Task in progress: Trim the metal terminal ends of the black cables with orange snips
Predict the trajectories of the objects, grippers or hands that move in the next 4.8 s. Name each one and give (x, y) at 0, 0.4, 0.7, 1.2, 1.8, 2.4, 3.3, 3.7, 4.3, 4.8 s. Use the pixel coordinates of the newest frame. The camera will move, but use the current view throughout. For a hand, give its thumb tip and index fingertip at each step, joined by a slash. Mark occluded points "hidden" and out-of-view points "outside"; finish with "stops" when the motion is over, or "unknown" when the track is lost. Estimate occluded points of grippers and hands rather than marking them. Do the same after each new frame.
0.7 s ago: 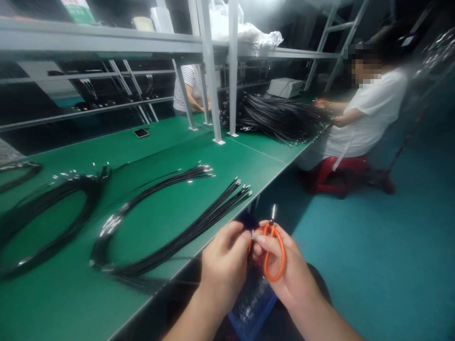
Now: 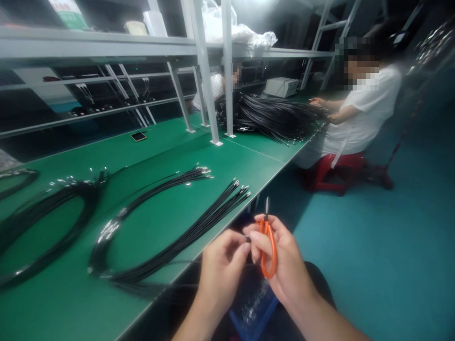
orange-handled snips: (267, 237) (273, 238) (266, 240) (273, 245) (270, 251) (267, 274) (276, 279) (271, 277) (279, 259) (265, 247)
black cable with metal terminal: (248, 241) (248, 239) (246, 241) (247, 243) (237, 236) (246, 240) (241, 236) (245, 238) (248, 238) (250, 242)
left hand: (249, 244)/(248, 252) (246, 243)/(245, 251) (247, 245)/(247, 253) (246, 245)/(244, 254) (239, 240)/(238, 244) (243, 245)/(245, 245) (241, 240)/(241, 241) (242, 243)/(244, 247) (246, 242)/(247, 245) (249, 249)/(255, 252)
right hand: (252, 232)/(259, 221) (257, 230)/(265, 219) (248, 233)/(256, 220) (255, 236)/(262, 222) (257, 253)/(262, 236) (241, 269)/(247, 261) (251, 278)/(254, 269) (246, 271)/(251, 265) (259, 249)/(265, 237) (267, 243)/(258, 235)

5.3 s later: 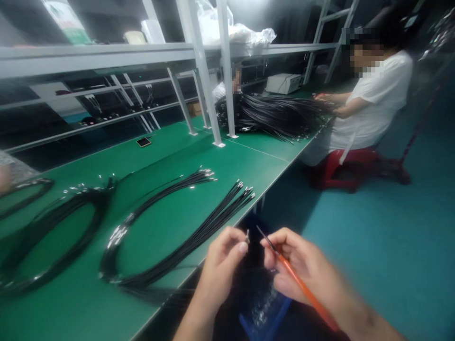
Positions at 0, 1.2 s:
right hand: (266, 276)/(263, 251) (269, 267)/(269, 257)

